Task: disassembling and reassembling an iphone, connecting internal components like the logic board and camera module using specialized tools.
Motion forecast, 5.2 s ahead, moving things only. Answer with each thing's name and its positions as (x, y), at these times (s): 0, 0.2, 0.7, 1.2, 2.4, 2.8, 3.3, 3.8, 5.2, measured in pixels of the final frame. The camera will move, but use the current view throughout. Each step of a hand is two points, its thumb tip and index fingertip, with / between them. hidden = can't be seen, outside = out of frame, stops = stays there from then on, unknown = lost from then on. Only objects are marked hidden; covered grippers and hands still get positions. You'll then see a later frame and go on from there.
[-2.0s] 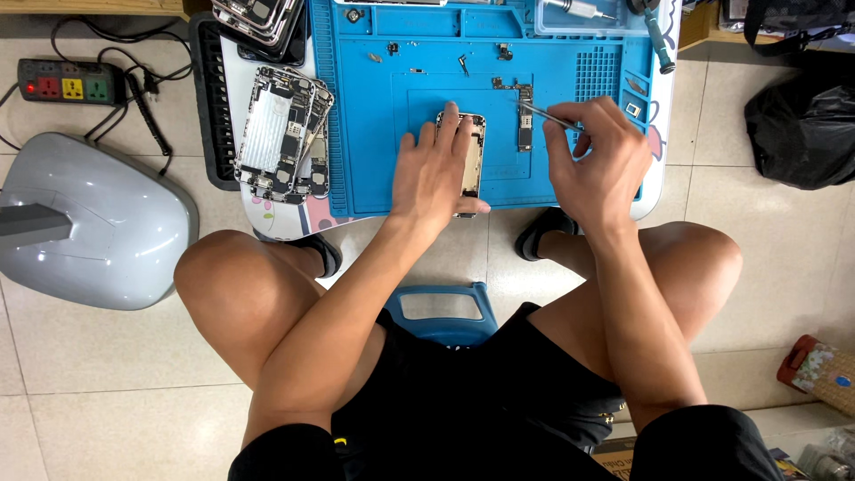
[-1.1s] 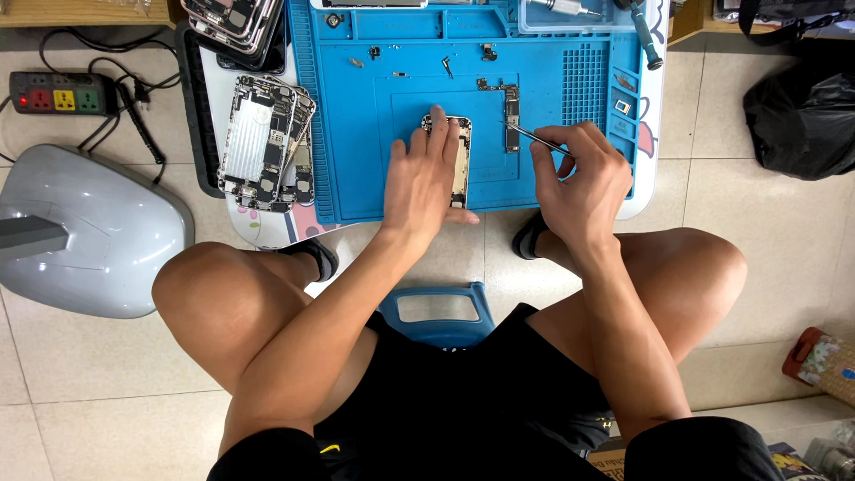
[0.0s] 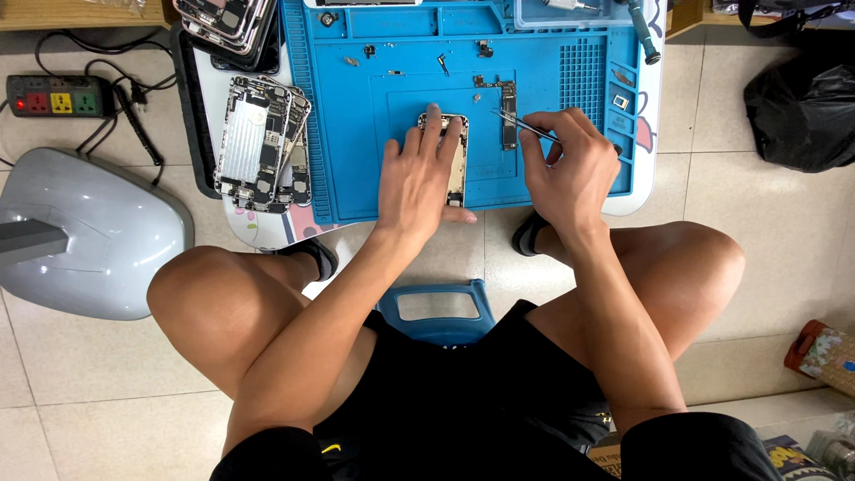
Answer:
curved metal tweezers: (533, 130) (531, 118) (515, 107) (516, 101) (499, 118) (500, 128) (501, 128) (495, 136) (481, 137)
tiny metal bracket: (477, 98) (477, 98) (477, 98) (477, 98) (455, 111) (456, 118) hidden hidden hidden
left hand: (472, 223)/(456, 123) (470, 224)/(453, 124) (480, 225)/(450, 121) (477, 203)/(448, 119) (453, 125)/(438, 95) (448, 122)/(448, 124) (454, 114)/(457, 111) (460, 119)/(463, 114) (428, 168)/(428, 127)
right hand: (530, 129)/(528, 121) (527, 119)/(526, 111) (513, 109)/(510, 99) (523, 104)/(518, 94) (506, 118)/(497, 110) (499, 128)/(491, 117) (514, 133)/(502, 138) (503, 127)/(481, 148) (491, 133)/(483, 153)

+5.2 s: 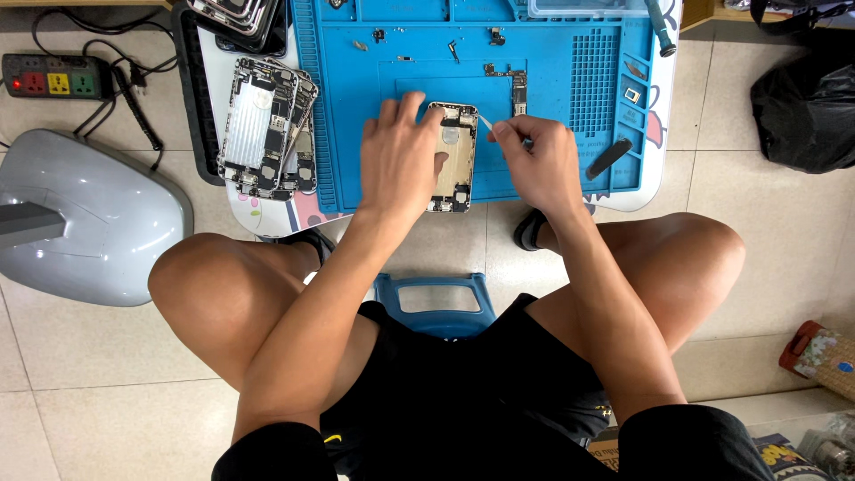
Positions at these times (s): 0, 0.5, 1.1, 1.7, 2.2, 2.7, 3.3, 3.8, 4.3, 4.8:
right hand: (504, 124)/(494, 145) (500, 119)/(487, 143) (495, 116)/(498, 153) (498, 111)/(495, 146) (499, 115)/(499, 110) (489, 115)/(489, 112) stops

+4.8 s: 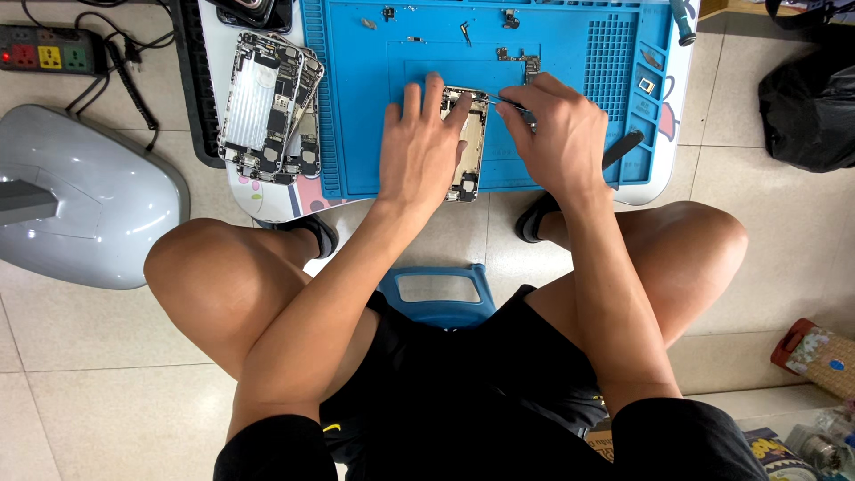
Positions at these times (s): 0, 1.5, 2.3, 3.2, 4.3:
curved metal tweezers: (516, 108) (516, 105) (520, 109) (533, 94) (600, 76)
left hand: (460, 142)/(464, 93) (464, 141)/(468, 90) (465, 141)/(469, 90) (467, 144)/(467, 90) (461, 210)/(494, 98)
right hand: (501, 101)/(504, 95) (498, 98)/(502, 92) (501, 100)/(505, 93) (526, 92)/(527, 81) (605, 86)/(610, 89)

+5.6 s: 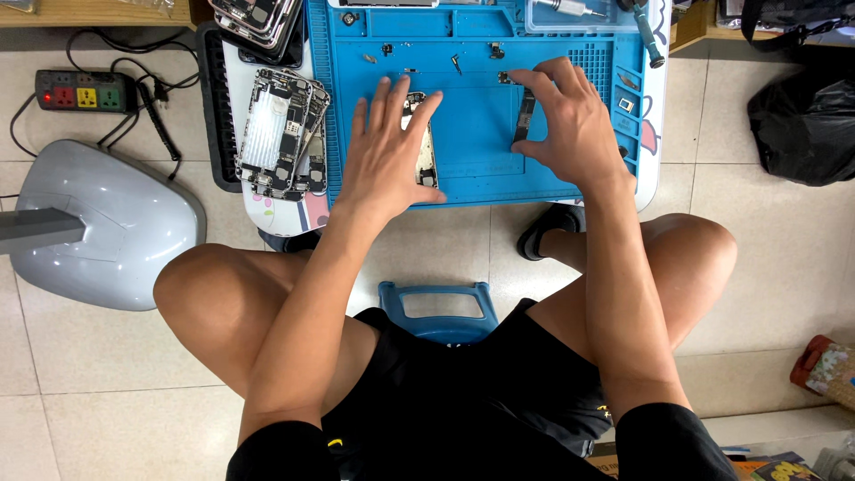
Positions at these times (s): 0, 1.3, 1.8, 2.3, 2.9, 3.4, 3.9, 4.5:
curved metal tweezers: hidden (585, 127) (584, 101) (583, 90) (543, 115) (515, 119) stops
iPhone logic board: (525, 112) (516, 140) (497, 124) (493, 116) (481, 101) stops
left hand: (444, 205)/(436, 93) (503, 141)/(514, 168) (494, 146)/(511, 136) (499, 140)/(507, 129) (493, 132)/(497, 115) (498, 128)/(505, 110) (492, 132)/(499, 116) (495, 132)/(501, 120)
right hand: (513, 150)/(515, 74) (545, 118)/(542, 90) (573, 101)/(587, 89) (584, 90)/(573, 89) (538, 122)/(528, 120) (517, 122)/(501, 119) (514, 121)/(499, 125) (522, 119)/(509, 122)

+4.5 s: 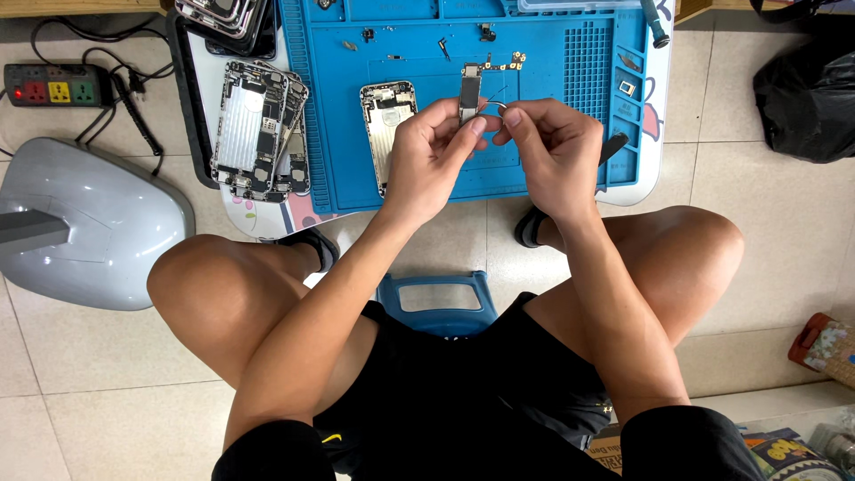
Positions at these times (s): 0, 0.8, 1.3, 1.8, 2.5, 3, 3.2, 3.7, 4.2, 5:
curved metal tweezers: (504, 110) (505, 115) (500, 118) (500, 119) (504, 120) (541, 123) (542, 128) (534, 131) (532, 127) (519, 123)
iPhone logic board: (470, 94) (478, 98) (476, 102) (474, 102) (473, 104) (487, 107) (492, 110) (499, 120) (496, 119) (483, 114)
left hand: (483, 124)/(489, 109) (481, 126)/(492, 115) (477, 125)/(488, 121) (475, 125)/(484, 128) (474, 126)/(482, 135) (487, 126)/(493, 136) (494, 130)/(498, 141) (498, 138)/(501, 149) (497, 136)/(500, 147) (489, 129)/(489, 142)
right hand: (512, 108)/(498, 112) (510, 109)/(499, 117) (504, 112)/(492, 121) (505, 115)/(495, 120) (510, 113)/(497, 121) (546, 120)/(533, 124) (546, 127)/(535, 129) (538, 126)/(529, 141) (537, 123)/(524, 138) (525, 131)/(512, 127)

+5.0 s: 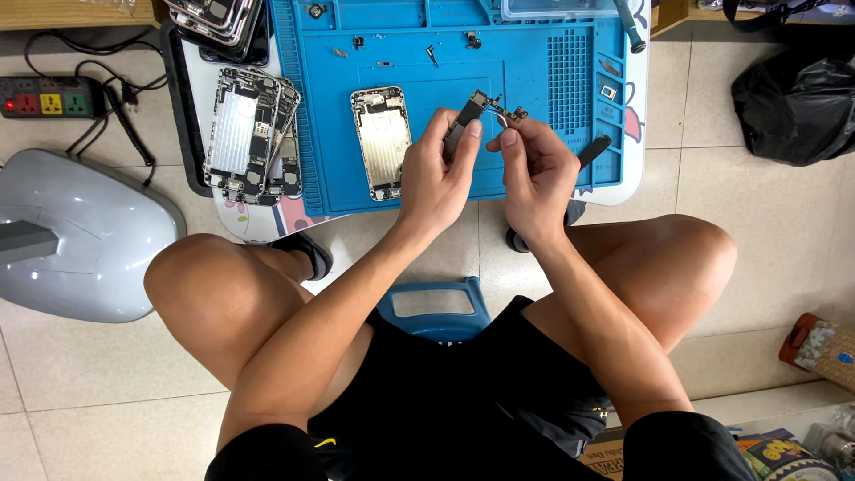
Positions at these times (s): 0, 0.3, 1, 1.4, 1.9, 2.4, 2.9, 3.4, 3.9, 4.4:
curved metal tweezers: (504, 122) (497, 123) (500, 124) (499, 125) (500, 125) (499, 125) (499, 125) (497, 125) (514, 113) (552, 103)
iPhone logic board: (469, 114) (467, 114) (469, 116) (470, 116) (468, 115) (469, 115) (469, 116) (465, 116) (438, 96) (462, 122)
left hand: (475, 128)/(476, 141) (474, 128)/(472, 141) (477, 128)/(475, 146) (479, 125)/(477, 145) (479, 125)/(474, 143) (477, 128)/(473, 143) (479, 126)/(473, 146) (476, 124)/(470, 148) (450, 103)/(447, 125) (478, 128)/(454, 144)
right hand: (509, 129)/(497, 127) (503, 130)/(493, 131) (507, 131)/(494, 136) (508, 128)/(495, 141) (509, 129)/(496, 138) (509, 128)/(496, 133) (509, 129)/(497, 138) (505, 130)/(494, 136) (522, 114)/(506, 106) (557, 115)/(546, 85)

